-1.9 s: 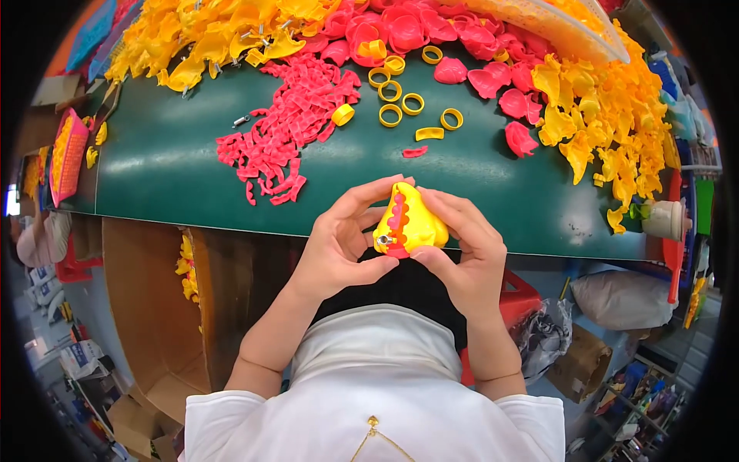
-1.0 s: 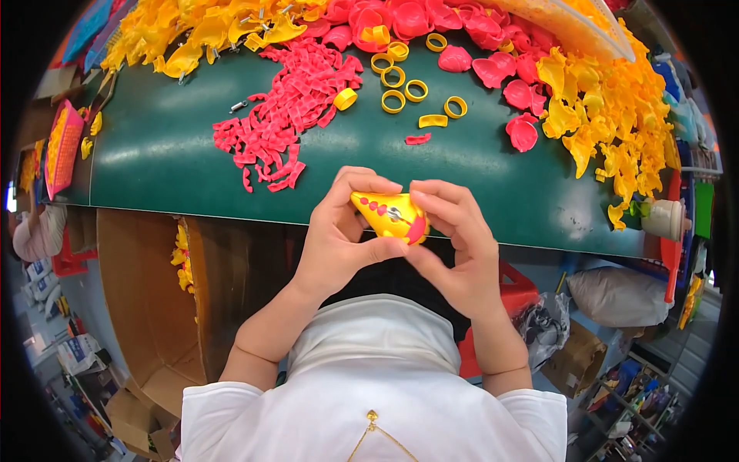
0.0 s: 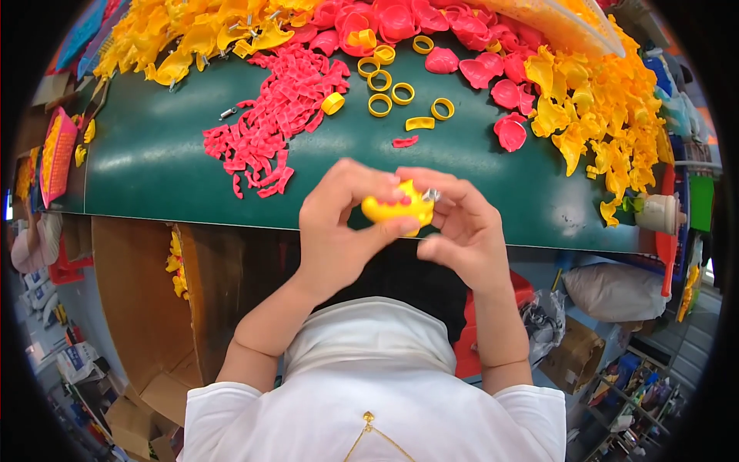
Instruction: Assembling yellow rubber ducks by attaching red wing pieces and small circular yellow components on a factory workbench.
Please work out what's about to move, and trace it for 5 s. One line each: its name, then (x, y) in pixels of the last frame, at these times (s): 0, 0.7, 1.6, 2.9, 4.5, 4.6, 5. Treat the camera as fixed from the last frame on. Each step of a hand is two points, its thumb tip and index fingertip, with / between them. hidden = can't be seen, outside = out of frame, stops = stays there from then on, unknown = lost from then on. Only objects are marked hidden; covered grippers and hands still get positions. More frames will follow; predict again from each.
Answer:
yellow toy with red trim: (398, 207) (453, 90) (423, 160) (500, 135) hidden hidden hidden
left hand: (413, 228)/(400, 192) (410, 169)/(411, 156) (397, 150)/(405, 116) (417, 157)/(414, 126) (178, 280)/(160, 262) (172, 271)/(156, 255) (197, 62)/(191, 43)
right hand: (415, 241)/(421, 190) (458, 106)/(467, 68) (410, 205)/(453, 123) (462, 158)/(495, 107) (380, 104)/(368, 90) (373, 96)/(361, 83) (364, 72)/(366, 64)

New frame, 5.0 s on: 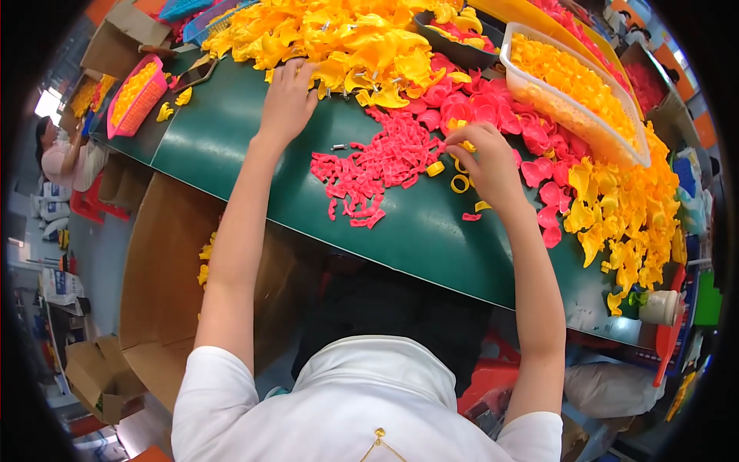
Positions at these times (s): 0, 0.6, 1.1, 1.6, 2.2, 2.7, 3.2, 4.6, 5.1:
yellow half shell with metal pin: hidden (408, 197) (433, 235) (441, 255) (418, 246) (412, 257) (415, 265) (437, 254) (444, 248)
red ridged strip: hidden (481, 225) (484, 235) (486, 236) (486, 236) (486, 236) (486, 236) (484, 237) (459, 247)
left hand: (316, 88)/(316, 69) (391, 184)/(397, 178) (403, 245)/(422, 235) (416, 268)/(428, 261) (437, 256)/(410, 196) (428, 259)/(404, 210) (437, 277)/(400, 217) (418, 276)/(433, 267) (434, 272)/(442, 263)
right hand: (451, 152)/(454, 146) (483, 232)/(477, 224) (488, 247)/(489, 237) (476, 245)/(474, 225) (450, 273)/(453, 258) (445, 286)/(448, 271) (448, 291)/(451, 275) (476, 246)/(478, 231) (464, 263)/(467, 256)

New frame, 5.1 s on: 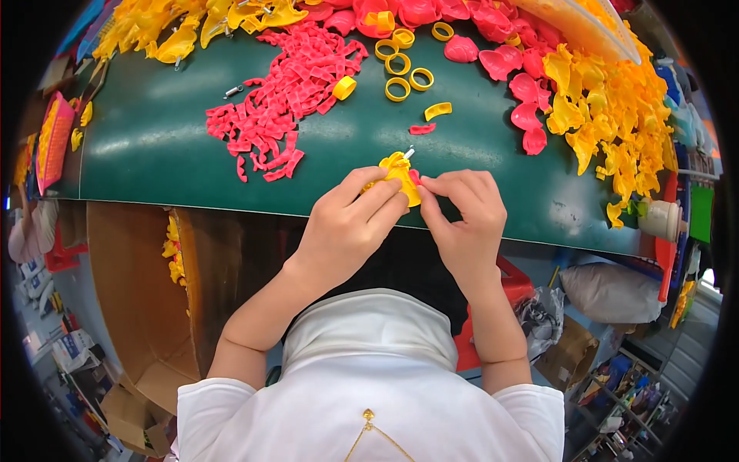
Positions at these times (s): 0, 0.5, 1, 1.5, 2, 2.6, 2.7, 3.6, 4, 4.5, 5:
yellow half shell with metal pin: (397, 178) (392, 175) (398, 177) (374, 167) (381, 188) (407, 197) (407, 196) (410, 204) (417, 202) (446, 234) (441, 234)
red ridged strip: (415, 177) (410, 169) (410, 167) (392, 166) (399, 200) (419, 215) (419, 214) (427, 228) (428, 225) (489, 254) (480, 222)
red rounded cup piece: (461, 49) (461, 49) (461, 49) (461, 49) (452, 34) (492, 56) (489, 79) (422, 185) (424, 185) (456, 208) (425, 224)
left hand: (392, 211)/(399, 198) (394, 207)/(400, 195) (400, 207)/(401, 196) (374, 202)/(384, 192) (368, 202)/(380, 185) (392, 215)/(405, 198) (390, 218)/(404, 200) (394, 229)/(409, 205) (394, 219)/(410, 206) (384, 233)/(412, 187) (406, 214)/(440, 203)
right hand: (428, 192)/(430, 184) (426, 179)/(428, 178) (425, 180)/(425, 171) (458, 86)/(456, 66) (452, 46)/(461, 32) (485, 59)/(489, 44) (487, 81)/(487, 65) (428, 187)/(429, 174) (441, 198)/(431, 169) (459, 216)/(453, 191) (580, 171)/(584, 155)

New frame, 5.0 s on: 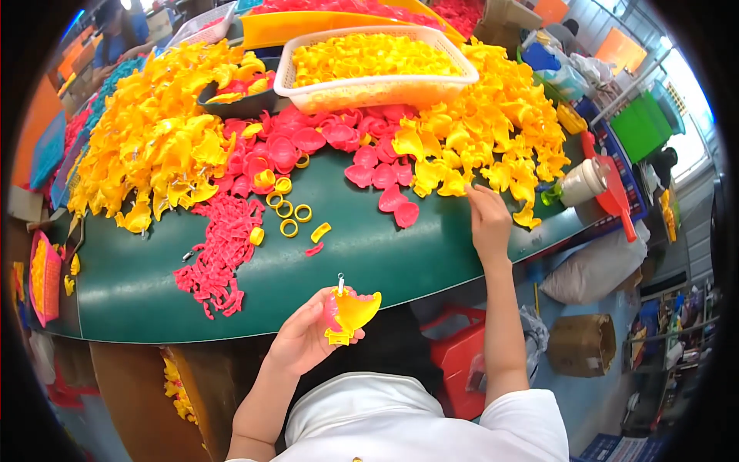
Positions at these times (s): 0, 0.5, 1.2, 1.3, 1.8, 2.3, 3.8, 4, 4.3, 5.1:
yellow half shell with metal pin: (352, 314) (325, 303) (325, 310) (325, 310) (325, 312) (319, 309) (287, 211) (289, 216) (286, 211) hidden
red ridged strip: (363, 296) (318, 287) (331, 299) (331, 299) (329, 300) (319, 298) (283, 192) (282, 207) (277, 206) hidden
red rounded cup piece: (330, 312) (322, 317) (334, 329) (335, 328) (332, 331) hidden hidden hidden hidden hidden
yellow half shell: (456, 184) (377, 275) (348, 302) (349, 302) (346, 304) (329, 298) (293, 193) (287, 200) (283, 198) hidden
left hand: (317, 310)/(346, 293) (312, 322)/(317, 272) (340, 340)/(322, 276) (341, 339)/(322, 275) (333, 335)/(320, 276) (339, 325)/(305, 279) (280, 202)/(274, 201) (279, 212)/(272, 206) (276, 218)/(270, 212) (163, 352)/(163, 356)
right hand: (469, 204)/(465, 189) (370, 262)/(369, 236) (345, 330)/(340, 282) (345, 330)/(341, 282) (342, 337)/(336, 286) (340, 333)/(328, 290) (293, 209)/(290, 188) (291, 221)/(287, 196) (286, 223)/(282, 196) (268, 211)/(262, 203)

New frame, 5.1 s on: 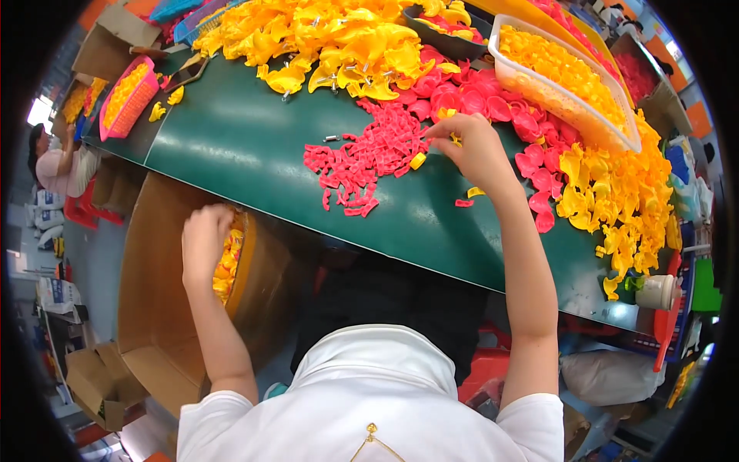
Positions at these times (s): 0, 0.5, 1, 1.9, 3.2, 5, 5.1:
yellow half shell with metal pin: hidden hidden (421, 222) (434, 229) (429, 233) stops
red ridged strip: hidden hidden hidden (474, 209) (442, 236) (440, 259) (441, 259)
red rounded cup piece: (544, 221) (544, 221) (544, 221) (544, 221) (536, 202) (436, 226) (439, 225)
left hand: (230, 216)/(227, 220) (370, 85)/(366, 82) (404, 238)/(409, 232) (424, 254)/(431, 242) (420, 256)/(432, 240) (417, 262)/(421, 261) (418, 262)/(423, 260)
right hand: (434, 146)/(430, 136) (443, 164)/(450, 157) (431, 138)/(438, 135) (477, 217)/(480, 212) (537, 210)/(539, 205) (446, 233)/(451, 227) (446, 231)/(451, 226)

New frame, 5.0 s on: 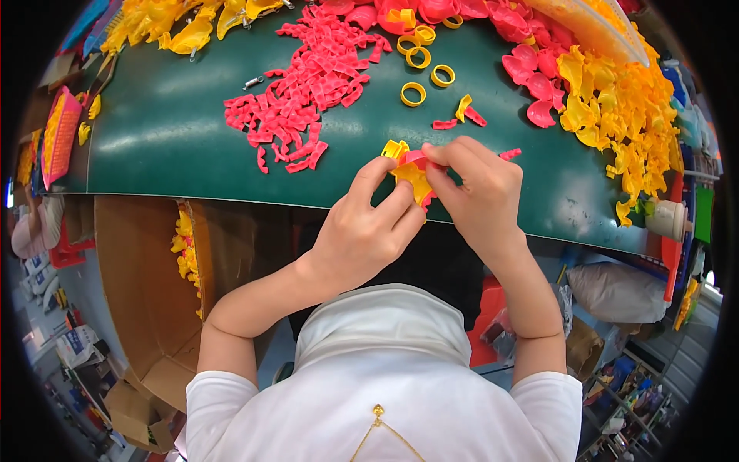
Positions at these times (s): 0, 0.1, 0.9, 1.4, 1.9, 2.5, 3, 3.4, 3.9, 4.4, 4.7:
yellow half shell with metal pin: (409, 176) (411, 173) (463, 262) (453, 220) (443, 214) (442, 235) (418, 225) (422, 208) (420, 73) (410, 80) (413, 96)
red ridged strip: (428, 200) (429, 200) (485, 256) (462, 190) (456, 203) (450, 224) (396, 201) (420, 193) (426, 47) (402, 71) (406, 84)
red rounded cup piece: (416, 158) (419, 156) (453, 244) (437, 219) (460, 244) (454, 234) (448, 225) hidden hidden hidden hidden
yellow half shell: hidden hidden (609, 136) (575, 164) (503, 217) (492, 239) (459, 205) (448, 183) (440, 53) (416, 65) (422, 78)
left hand: (399, 207)/(404, 207) (401, 207)/(406, 205) (437, 233)/(465, 234) (408, 194)/(446, 181) (444, 256)/(450, 166) (439, 273)/(443, 191) (414, 239)/(410, 188) (429, 215)/(418, 169) (427, 56)/(412, 44) (400, 90)/(392, 68) (412, 97)/(401, 74)
right hand: (431, 165)/(435, 157) (430, 163)/(436, 157) (521, 202)/(519, 180) (574, 168)/(579, 147) (463, 245)/(483, 183) (436, 280)/(460, 198) (432, 259)/(450, 216) (440, 229)/(448, 182) (437, 71)/(442, 48) (418, 96)/(421, 64) (430, 92)/(423, 71)

